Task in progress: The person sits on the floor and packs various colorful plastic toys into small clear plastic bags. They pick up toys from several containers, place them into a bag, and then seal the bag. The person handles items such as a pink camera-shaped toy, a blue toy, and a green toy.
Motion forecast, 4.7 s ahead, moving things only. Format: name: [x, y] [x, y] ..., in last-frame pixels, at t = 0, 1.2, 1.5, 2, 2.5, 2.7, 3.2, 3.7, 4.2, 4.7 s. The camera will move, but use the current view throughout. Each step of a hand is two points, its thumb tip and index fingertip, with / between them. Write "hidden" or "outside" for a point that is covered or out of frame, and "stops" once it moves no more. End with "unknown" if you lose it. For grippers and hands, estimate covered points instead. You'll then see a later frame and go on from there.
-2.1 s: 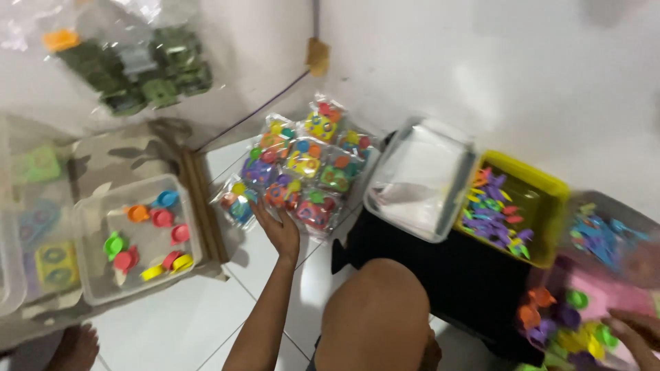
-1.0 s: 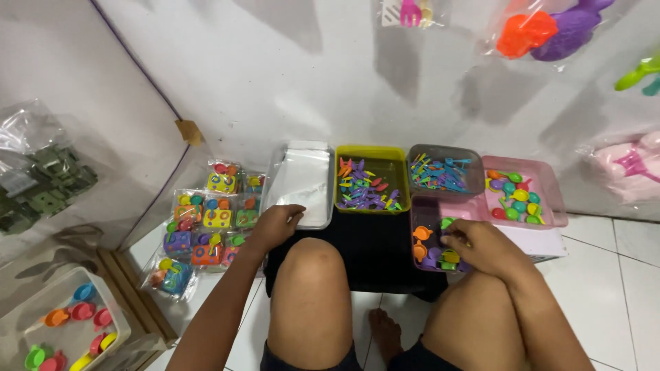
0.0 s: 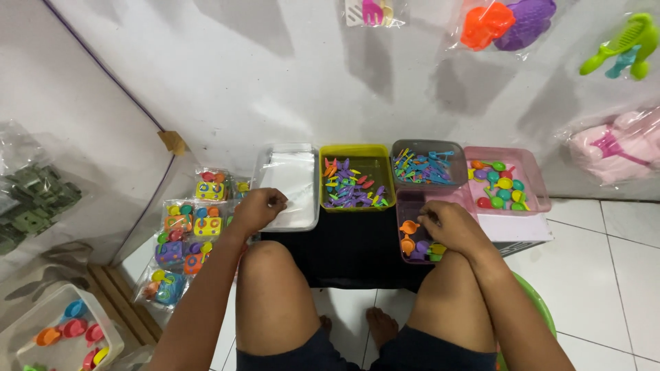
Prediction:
small clear plastic bag: [290, 193] [276, 192] [282, 191] [320, 212] [350, 198] [354, 191] [360, 201] [346, 211] stops
orange toy stove: hidden hidden hidden hidden hidden hidden hidden hidden [462, 325] [496, 319]
left hand: [280, 207]/[283, 205] [283, 207]/[285, 202] [292, 210]/[290, 203] [345, 207]/[353, 197] [347, 188]/[346, 180] [356, 183]/[357, 177] [377, 201]/[358, 160] [347, 187]/[348, 181] [354, 185]/[353, 181] [353, 187]/[351, 182]
right hand: [424, 222]/[423, 218] [470, 306]/[477, 292] [470, 303]/[485, 288] [413, 216]/[430, 168] [381, 179]/[389, 159] [361, 192]/[387, 162] [386, 181]/[369, 173] [485, 204]/[493, 186] [466, 343]/[466, 320] [482, 325]/[483, 328]

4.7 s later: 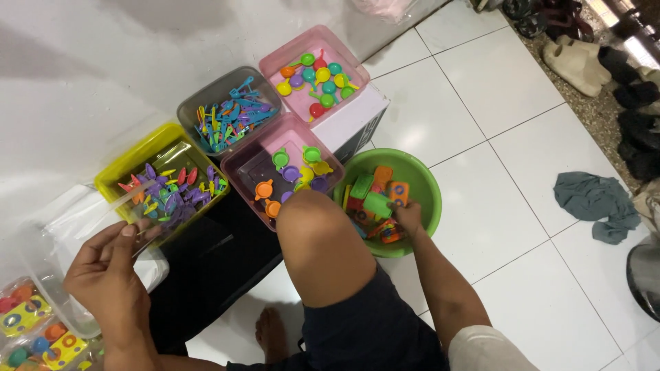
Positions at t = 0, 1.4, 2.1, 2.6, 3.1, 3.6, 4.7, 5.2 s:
small clear plastic bag: [180, 229] [180, 228] [146, 223] [139, 220] [130, 215] [151, 216] [176, 222] [177, 231]
pink camera-shaped toy stove: hidden [398, 202] [286, 110] [110, 143] [143, 136] [134, 135] [117, 178] [126, 195]
orange toy stove: [398, 193] [371, 220] hidden hidden hidden hidden hidden hidden
left hand: [128, 230]/[123, 225] [126, 231]/[122, 222] [94, 214]/[86, 202] [107, 222]/[98, 211] [93, 226]/[92, 213] [139, 217]/[133, 206] [171, 211]/[172, 202] [176, 209]/[178, 202]
right hand: [392, 206]/[394, 207] [402, 200]/[404, 193] [308, 96]/[311, 63] [148, 131]/[144, 91] [187, 112]/[175, 96] [178, 129]/[174, 84] [157, 152]/[138, 123] [160, 169]/[138, 149]

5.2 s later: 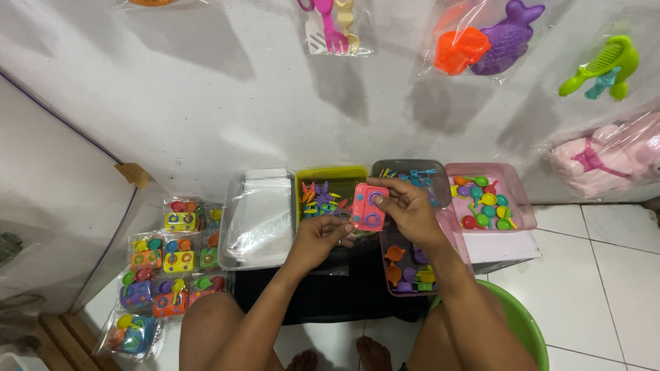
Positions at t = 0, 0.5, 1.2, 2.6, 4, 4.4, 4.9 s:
small clear plastic bag: [340, 242] [342, 249] [349, 252] [356, 244] [354, 238] stops
pink camera-shaped toy stove: [369, 207] [367, 214] [367, 221] [365, 222] [360, 218] [362, 224] [361, 230]
right hand: [375, 199]/[371, 179] [371, 206]/[365, 183] [367, 215]/[359, 195] [363, 218]/[356, 196] [371, 207]/[375, 202] [372, 202]/[373, 199] [367, 209]/[373, 206]

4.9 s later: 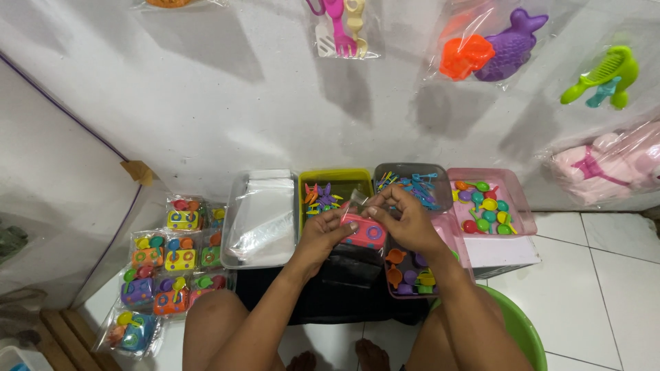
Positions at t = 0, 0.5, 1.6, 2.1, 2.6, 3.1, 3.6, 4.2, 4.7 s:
small clear plastic bag: [358, 239] [358, 232] [360, 223] [363, 217] [360, 216] [344, 212] [339, 208] [341, 206] [347, 210]
pink camera-shaped toy stove: [363, 231] [362, 223] [363, 223] [362, 234] [360, 242] [327, 234] [324, 232] [330, 227] [332, 235]
left hand: [358, 226]/[353, 212] [359, 231]/[354, 215] [367, 243]/[362, 216] [366, 251]/[365, 225] [354, 228]/[352, 209] [327, 212]/[331, 206] [324, 209]/[326, 202] [326, 206]/[329, 202] [327, 212]/[330, 207]
right hand: [369, 210]/[375, 207] [370, 211]/[377, 191] [371, 213]/[372, 206] [375, 210]/[378, 204] [373, 211]/[376, 205] [405, 172]/[398, 168] [406, 188]/[405, 186] [363, 189]/[361, 186] [393, 199]/[385, 199]

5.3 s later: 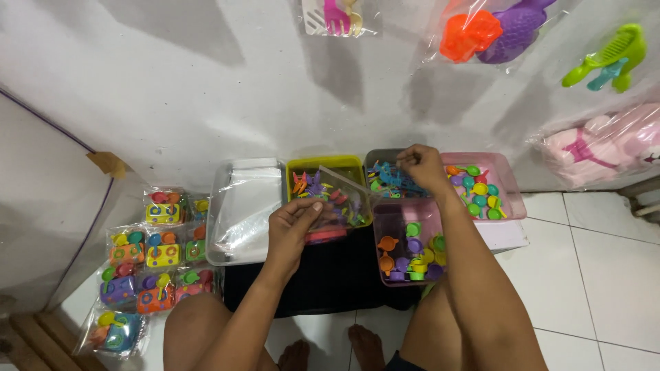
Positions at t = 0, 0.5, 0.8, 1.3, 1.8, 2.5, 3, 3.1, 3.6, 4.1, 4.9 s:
pink camera-shaped toy stove: [327, 234] [329, 237] [331, 232] [331, 230] [332, 230] [337, 229] [350, 227] [351, 227] [335, 233] [333, 240] [339, 240]
blue toy utensils: [392, 172] [375, 164] [365, 175] [353, 179] [352, 182] [352, 190] [350, 187] [348, 190] [337, 199] [339, 221] [345, 214]
left hand: [320, 204]/[324, 201] [330, 206]/[332, 203] [330, 206]/[331, 202] [330, 203]/[332, 199] [330, 201]/[335, 199] [328, 200]/[337, 199] [349, 214]/[343, 195] [351, 213]/[343, 192] [336, 201]/[335, 202] [335, 205]/[335, 197] [350, 248]/[348, 236]
right hand: [402, 165]/[398, 158] [399, 160]/[406, 153] [388, 167]/[396, 162] [373, 175]/[382, 169] [373, 179]/[377, 173] [366, 188]/[384, 141] [363, 184]/[366, 176] [363, 187]/[365, 181] [353, 189]/[347, 180] [346, 202]/[367, 156] [357, 187]/[354, 178]

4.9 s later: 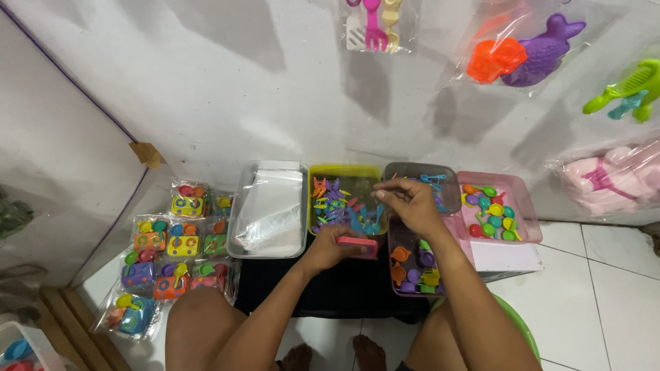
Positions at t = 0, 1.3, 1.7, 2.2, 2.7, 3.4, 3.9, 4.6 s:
small clear plastic bag: [361, 216] [358, 192] [348, 187] [348, 187] [349, 190] [356, 189] [357, 193] [362, 200]
pink camera-shaped toy stove: [357, 245] [363, 232] [365, 227] [363, 226] [361, 225] [362, 227] [361, 225] [365, 229]
blue toy utensils: [364, 221] [359, 208] [355, 205] [354, 205] [356, 207] [357, 208] [357, 213] [359, 219]
left hand: [366, 254]/[365, 242] [367, 231]/[366, 231] [367, 227]/[368, 227] [369, 226]/[367, 229] [368, 232]/[362, 233] [366, 231]/[365, 228] [365, 230]/[364, 222] [367, 233]/[360, 229]
right hand: [379, 194]/[376, 186] [360, 218]/[366, 208] [368, 210]/[369, 200] [367, 206]/[368, 196] [368, 206]/[369, 195] [368, 204]/[369, 191] [367, 198]/[366, 195] [369, 202]/[368, 199]

